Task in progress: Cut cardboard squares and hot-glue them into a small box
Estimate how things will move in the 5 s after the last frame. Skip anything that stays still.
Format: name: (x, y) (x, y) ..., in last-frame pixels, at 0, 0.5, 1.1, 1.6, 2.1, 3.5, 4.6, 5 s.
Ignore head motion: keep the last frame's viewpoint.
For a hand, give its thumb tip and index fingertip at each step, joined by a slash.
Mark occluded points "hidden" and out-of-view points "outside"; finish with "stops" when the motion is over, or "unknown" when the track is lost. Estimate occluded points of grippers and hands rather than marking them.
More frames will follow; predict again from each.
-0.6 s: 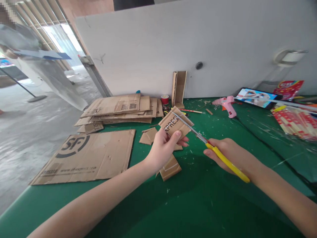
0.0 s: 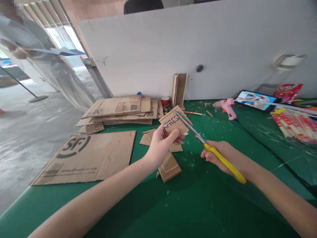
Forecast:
scissors with yellow and red handles: (208, 146) (209, 145) (220, 135) (214, 140) (208, 145) (209, 146) (205, 147) (205, 147)
cardboard piece printed EXPRESS: (175, 123) (161, 107) (190, 140) (165, 111) (165, 111) (161, 111) (171, 119) (171, 118)
left hand: (180, 129)/(178, 128) (158, 118)/(153, 113) (184, 134)/(180, 138) (163, 115)/(162, 118) (162, 114)/(165, 117) (156, 112)/(160, 111) (167, 119)/(169, 118) (166, 120)/(168, 121)
right hand: (201, 154)/(208, 158) (207, 154)/(206, 156) (212, 133)/(203, 142) unknown

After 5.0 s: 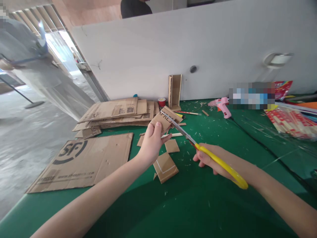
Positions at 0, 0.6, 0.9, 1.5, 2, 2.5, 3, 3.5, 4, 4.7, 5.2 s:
right hand: (194, 153)/(196, 160) (195, 152)/(196, 160) (195, 152)/(197, 160) (196, 152)/(198, 161) (196, 153)/(197, 160) (197, 153)/(197, 160) (195, 152)/(198, 160) (191, 154)/(205, 160) (189, 153)/(201, 159) (190, 152)/(202, 159) (193, 155)/(199, 158)

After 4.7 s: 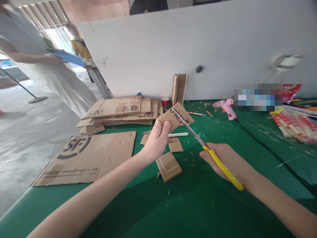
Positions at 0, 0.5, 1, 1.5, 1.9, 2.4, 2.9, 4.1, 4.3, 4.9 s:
scissors with yellow and red handles: (206, 148) (205, 149) (205, 149) (205, 148) (203, 149) (203, 149) (212, 143) (212, 136) (211, 135) (210, 141)
cardboard piece printed EXPRESS: (174, 118) (174, 119) (175, 119) (177, 122) (178, 122) (181, 126) (177, 129) (150, 135) (150, 135) hidden
plain cardboard piece with white lines: (169, 167) (169, 167) (169, 167) (169, 167) (169, 167) (169, 167) (169, 167) (177, 169) (179, 149) (166, 117)
left hand: (170, 121)/(172, 121) (170, 122)/(172, 121) (171, 122)/(173, 123) (173, 125)/(176, 126) (173, 123)/(176, 125) (175, 125)/(179, 127) (176, 129)/(173, 134) (178, 174)/(175, 155) (177, 146)/(178, 142) (168, 121)/(162, 117)
right hand: (196, 152)/(208, 160) (199, 155)/(204, 158) (195, 151)/(209, 161) (197, 152)/(205, 160) (194, 152)/(205, 161) (195, 153)/(200, 161) (205, 148)/(213, 163) (206, 137)/(215, 150) (206, 136)/(214, 150) (204, 148)/(209, 149)

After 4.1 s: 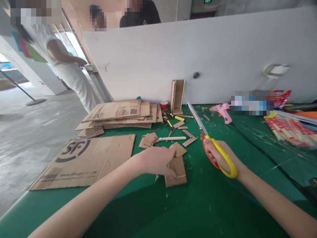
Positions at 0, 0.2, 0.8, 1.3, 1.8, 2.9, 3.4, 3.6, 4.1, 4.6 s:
scissors with yellow and red handles: (208, 139) (208, 139) (207, 144) (207, 146) (206, 147) stops
plain cardboard piece with white lines: (176, 172) (178, 152) (165, 121) (172, 124) (172, 124) (174, 123) (175, 125) stops
left hand: (176, 176)/(173, 158) (175, 148)/(176, 145) (167, 124)/(161, 121) (172, 128)/(169, 125) (173, 129)/(170, 129) (174, 128)/(171, 126) (176, 129)/(172, 127) (175, 128)/(172, 127) (175, 130)/(171, 130) (176, 130)/(172, 131)
right hand: (202, 140)/(211, 153) (202, 139)/(210, 153) (201, 151)/(206, 152) (202, 155)/(206, 155) (200, 153)/(210, 156) (205, 154)/(208, 157) (201, 154)/(213, 158) (200, 154)/(212, 159) (201, 156)/(210, 158) (200, 152)/(212, 159)

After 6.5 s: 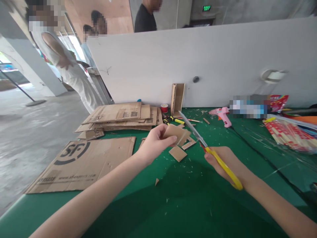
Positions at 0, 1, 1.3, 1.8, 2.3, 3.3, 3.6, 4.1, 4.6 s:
scissors with yellow and red handles: (208, 149) (204, 154) (204, 154) (205, 154) (207, 154) (204, 155) stops
plain cardboard piece with white lines: (176, 135) (168, 125) (168, 125) (168, 125) (169, 126) (170, 126) (172, 129) (172, 128) (175, 131)
left hand: (179, 137)/(176, 134) (171, 128)/(168, 126) (171, 128)/(168, 127) (172, 129)/(167, 129) (173, 129)/(168, 131) (173, 131)/(166, 133) (177, 133)/(168, 135) (177, 133)/(168, 135) (180, 136)/(171, 137)
right hand: (200, 155)/(213, 164) (198, 161)/(205, 163) (199, 162)/(205, 163) (201, 161)/(203, 162) (206, 164)/(201, 163) (197, 162)/(206, 164) (197, 159)/(207, 164) (195, 162)/(205, 166) (194, 160)/(207, 167)

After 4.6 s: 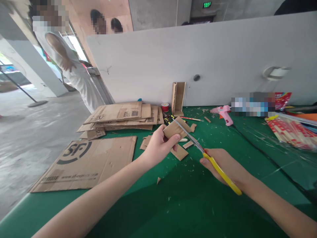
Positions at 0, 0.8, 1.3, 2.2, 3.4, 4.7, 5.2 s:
scissors with yellow and red handles: (206, 155) (206, 156) (208, 152) (215, 138) (220, 139) stops
plain cardboard piece with white lines: (176, 130) (180, 135) (189, 148) (157, 151) (141, 171) stops
L-shaped cardboard offcut: (189, 144) (189, 144) (189, 144) (189, 144) (193, 150) (186, 143) (194, 130)
left hand: (182, 135)/(172, 136) (186, 139)/(177, 139) (193, 154)/(185, 150) (162, 143)/(165, 140) (153, 138)/(154, 136) (154, 151)/(155, 144) (169, 139)/(165, 136)
right hand: (196, 159)/(209, 166) (196, 159)/(207, 166) (199, 154)/(211, 164) (219, 144)/(225, 146) (204, 151)/(199, 151) (187, 145)/(186, 149) (191, 134)/(192, 136)

